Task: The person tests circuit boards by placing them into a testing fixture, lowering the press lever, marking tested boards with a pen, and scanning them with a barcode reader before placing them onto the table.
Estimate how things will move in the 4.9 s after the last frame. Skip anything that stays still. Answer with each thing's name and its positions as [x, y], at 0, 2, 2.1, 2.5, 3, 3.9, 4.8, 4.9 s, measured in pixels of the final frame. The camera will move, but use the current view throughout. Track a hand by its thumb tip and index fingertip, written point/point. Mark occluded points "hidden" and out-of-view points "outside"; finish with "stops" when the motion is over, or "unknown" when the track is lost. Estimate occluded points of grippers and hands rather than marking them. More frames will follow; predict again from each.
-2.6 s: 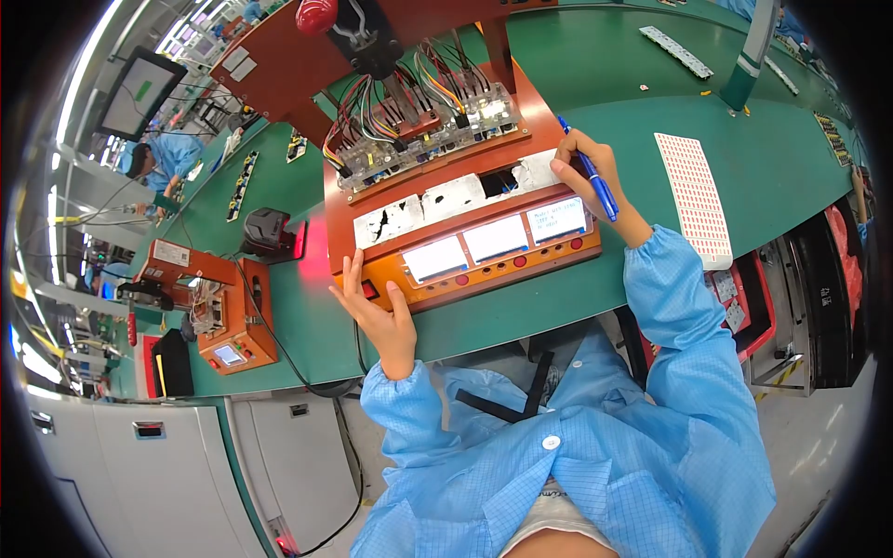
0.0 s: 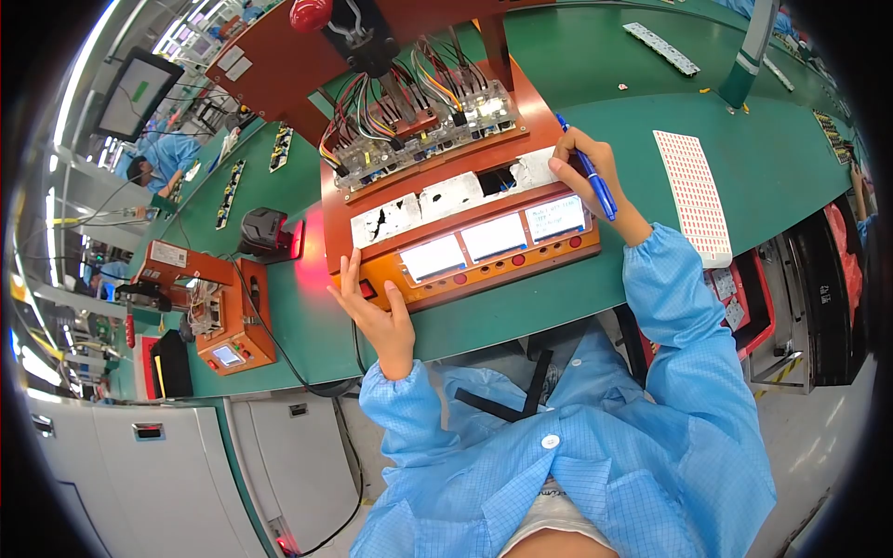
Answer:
blue marker pen: [590, 172] [590, 172] [590, 172] [590, 172] [584, 168] [573, 161] [571, 66] [570, 53]

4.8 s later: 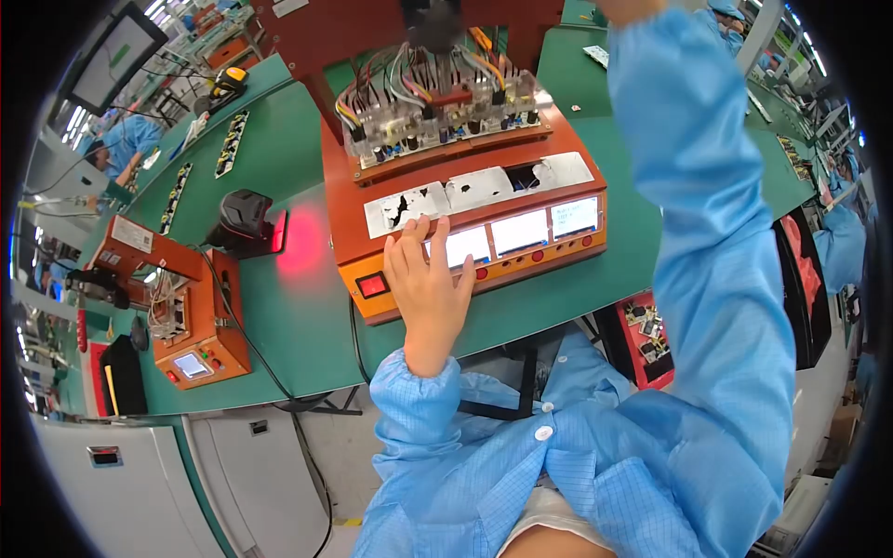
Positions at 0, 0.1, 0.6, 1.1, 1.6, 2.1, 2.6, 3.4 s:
blue marker pen: [624, 85] [627, 75] [636, 20] [590, 124] [616, 339] [627, 95] [637, 77] [683, 212]
long white circuit board panel: [449, 137] [449, 137] [449, 137] [450, 120] [508, 317] stops
long white circuit board panel: [599, 56] [599, 56] [599, 56] [599, 56] [599, 56] [612, 68] [612, 78] [580, 252]

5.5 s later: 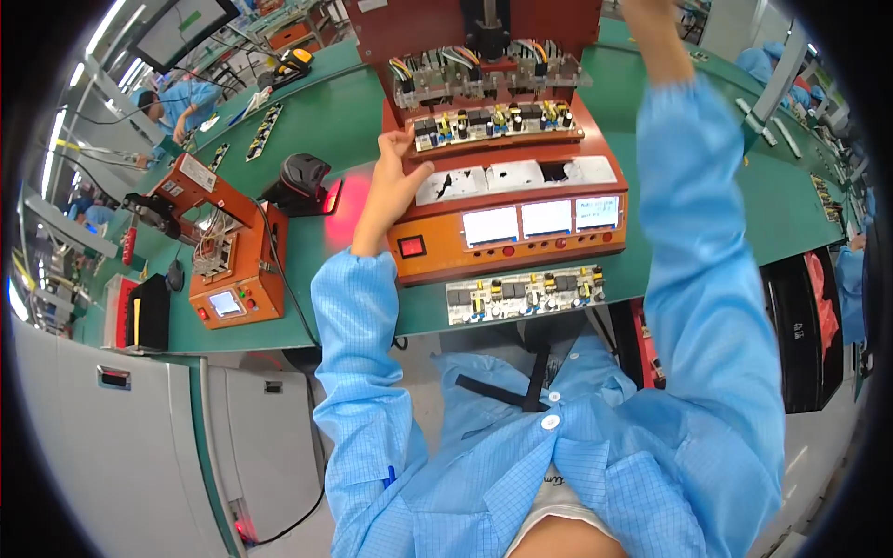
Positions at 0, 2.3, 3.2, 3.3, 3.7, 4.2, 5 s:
blue marker pen: hidden hidden [469, 288] [468, 292] [494, 265] [528, 280] [583, 276]
left hand: [430, 162]/[405, 136] [428, 293]/[400, 279] [460, 340]/[436, 339] [460, 341]/[437, 340] [460, 342]/[439, 339] [462, 343]/[440, 339] [463, 329]/[453, 286]
right hand: outside outside [449, 313]/[459, 301] [449, 316]/[459, 302] [469, 294]/[474, 283] [510, 302]/[520, 294] [565, 291]/[576, 285]

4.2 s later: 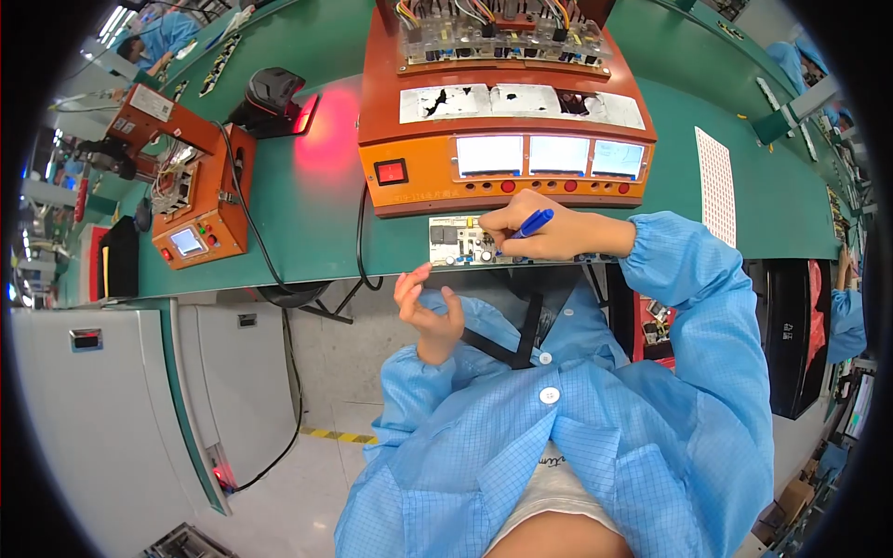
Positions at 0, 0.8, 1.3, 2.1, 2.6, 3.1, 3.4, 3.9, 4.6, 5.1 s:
blue marker pen: [530, 226] [594, 230] [705, 225] [689, 253] stops
long white circuit board panel: [511, 244] [514, 241] [511, 251] [322, 172] [324, 161] [328, 134] [327, 131] [334, 96] [340, 74] [360, 20]
left hand: [443, 288]/[419, 284] [446, 273]/[438, 223] [417, 291]/[417, 291] [324, 241]/[289, 245] [328, 226]/[292, 230] [331, 197]/[297, 194] [325, 197]/[294, 194] [337, 144]/[307, 144] [347, 105]/[314, 108] [349, 17]/[321, 8]
right hand: [506, 250]/[518, 241] [572, 245]/[585, 239] [696, 211]/[690, 215] [679, 234]/[676, 237] stops

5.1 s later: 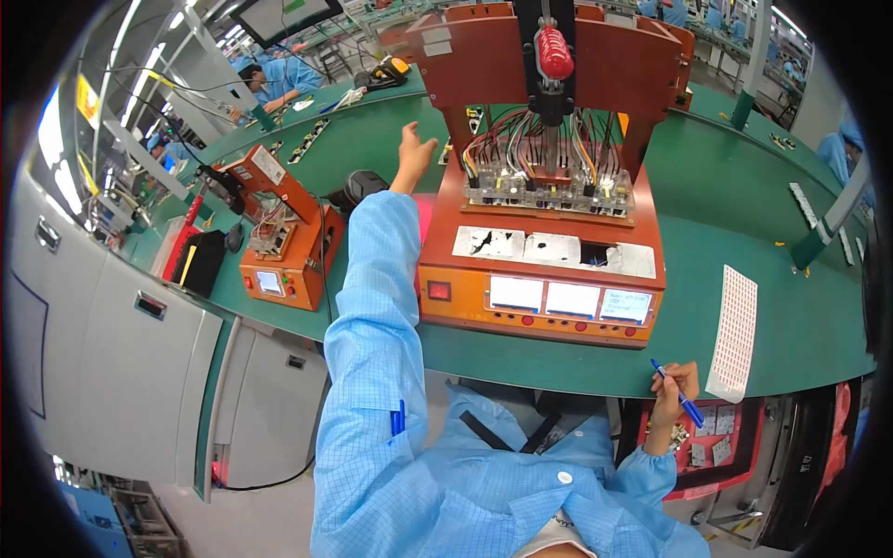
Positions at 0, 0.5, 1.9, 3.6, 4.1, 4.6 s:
left hand: [436, 139]/[416, 124] [441, 252]/[440, 233] [472, 297]/[450, 262] [499, 296]/[478, 258] unknown
right hand: [670, 374]/[669, 375] [670, 370]/[668, 371] [678, 352]/[673, 354] [504, 50]/[521, 51] unknown

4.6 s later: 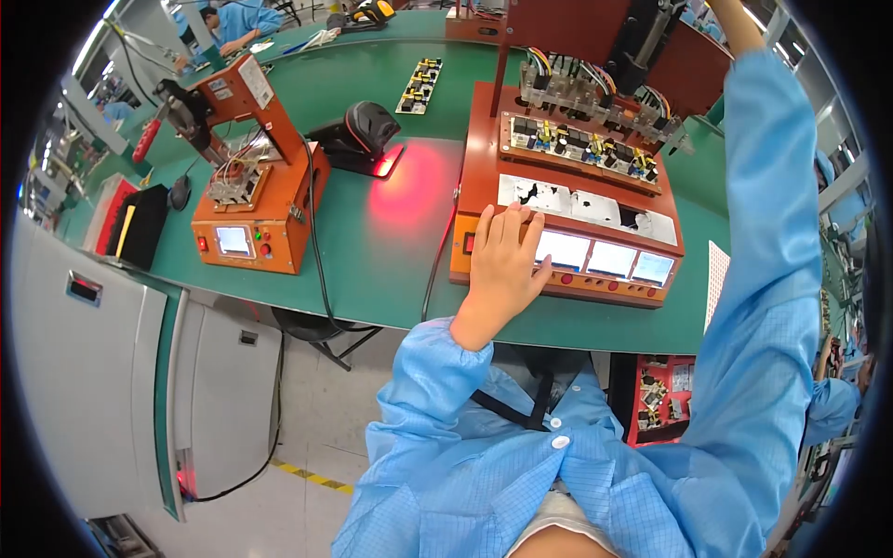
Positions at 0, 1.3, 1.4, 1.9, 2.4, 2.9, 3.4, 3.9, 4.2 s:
blue marker pen: hidden [645, 374] [642, 368] [588, 308] [522, 315] [588, 298] [599, 314] [627, 321] [647, 318]
long white circuit board panel: [583, 149] [555, 324] stops
left hand: [544, 256]/[539, 217] [499, 357]/[482, 349] [499, 354]/[483, 345] [499, 338]/[480, 335] [496, 337]/[479, 333] [498, 337]/[480, 332] [499, 337]/[481, 331] [501, 340]/[481, 320] [490, 341]/[487, 302]

